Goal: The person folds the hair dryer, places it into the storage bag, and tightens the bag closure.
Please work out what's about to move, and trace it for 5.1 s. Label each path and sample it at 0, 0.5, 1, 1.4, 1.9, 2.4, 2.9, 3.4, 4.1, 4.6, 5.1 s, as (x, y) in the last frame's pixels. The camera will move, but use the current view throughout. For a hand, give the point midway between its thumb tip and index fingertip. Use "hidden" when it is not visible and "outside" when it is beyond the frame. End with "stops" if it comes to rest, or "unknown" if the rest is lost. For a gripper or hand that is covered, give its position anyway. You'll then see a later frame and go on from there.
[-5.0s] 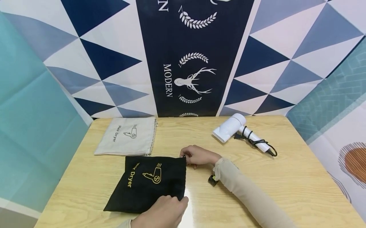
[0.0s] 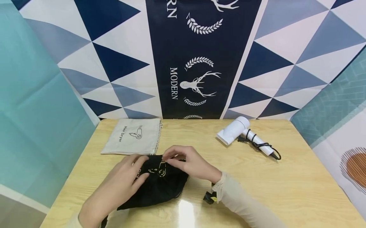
black drawstring bag: (153, 181) (156, 181) (149, 182) (134, 184) (114, 188) (109, 185) stops
white folding hair dryer: (242, 132) (242, 132) (242, 132) (242, 132) (242, 132) (242, 132) (242, 132) (244, 133) (245, 131) (230, 132) (214, 135)
left hand: (155, 167) (181, 177) (177, 183) (162, 183) (143, 183) (175, 171) (200, 154) (219, 142) (208, 134) (203, 128) (203, 126)
right hand: (170, 160) (189, 159) (191, 161) (196, 159) (225, 144) (255, 131) (263, 133) (262, 142) (261, 143) (248, 142) (234, 144)

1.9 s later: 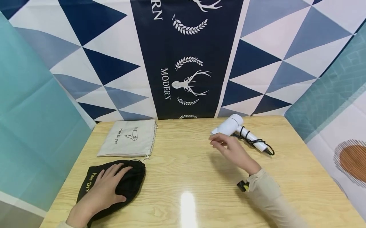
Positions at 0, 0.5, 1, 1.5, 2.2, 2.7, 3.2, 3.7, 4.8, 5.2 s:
white folding hair dryer: (237, 130) (237, 130) (237, 130) (238, 130) (238, 128) (223, 130) (206, 133) (198, 136) (200, 140) (201, 139)
left hand: (138, 183) (168, 169) (191, 152) (211, 140) (200, 132) (195, 126) (195, 125) (198, 125) (201, 123) (202, 122)
right hand: (217, 141) (247, 127) (256, 130) (255, 138) (255, 139) (241, 139) (226, 141) (216, 148) (222, 147) (221, 144)

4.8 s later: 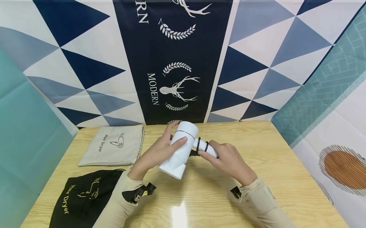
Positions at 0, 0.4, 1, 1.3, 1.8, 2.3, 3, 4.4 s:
white folding hair dryer: (189, 147) (189, 147) (185, 155) (183, 164) (182, 167) (180, 168) (181, 166) (179, 172)
left hand: (189, 130) (190, 130) (184, 138) (181, 146) (179, 150) (177, 150) stops
right hand: (210, 154) (210, 151) (206, 161) (204, 167) (202, 170) (200, 170) (200, 164) (196, 167)

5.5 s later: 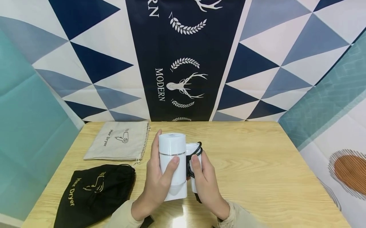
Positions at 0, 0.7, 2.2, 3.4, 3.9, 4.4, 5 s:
left hand: (175, 144) (175, 141) (169, 138) (176, 146) (176, 142) (169, 137) (167, 134)
right hand: (195, 155) (193, 155) (190, 162) (198, 156) (197, 154) (194, 156) (193, 155)

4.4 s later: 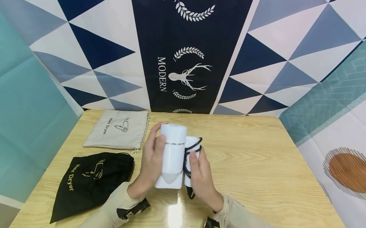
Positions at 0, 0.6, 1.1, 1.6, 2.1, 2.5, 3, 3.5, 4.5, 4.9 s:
white folding hair dryer: (179, 157) (179, 156) (182, 156) (185, 162) (191, 169) (192, 174) (188, 181) (186, 183) (188, 179) (182, 167)
left hand: (170, 129) (168, 126) (160, 131) (151, 136) (149, 137) (149, 133) (149, 138) (145, 134) (136, 125) (134, 125)
right hand: (195, 149) (194, 148) (196, 149) (198, 157) (203, 166) (207, 172) (204, 178) (203, 178) (208, 174) (202, 160)

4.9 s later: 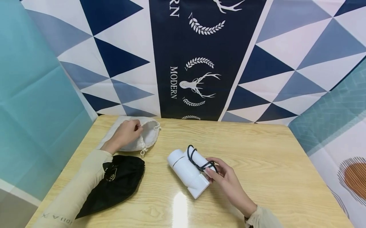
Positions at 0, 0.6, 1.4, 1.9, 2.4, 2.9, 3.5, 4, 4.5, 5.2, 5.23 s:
white folding hair dryer: (192, 170) (185, 165) (162, 147) (154, 151) (151, 148) (149, 146) (146, 147) hidden hidden hidden hidden
light grey drawstring bag: (128, 134) (129, 135) (127, 136) (124, 136) (125, 137) (126, 135) (127, 132) (126, 130) (131, 131) (137, 138) (137, 138)
left hand: (146, 129) (143, 130) (143, 133) (145, 135) (149, 136) (150, 136) (155, 139) (157, 140) (160, 142) (165, 147) (165, 148)
right hand: (212, 164) (204, 158) (183, 142) (172, 143) (167, 140) (164, 137) (159, 133) (158, 131) (156, 127) (158, 133) (158, 133)

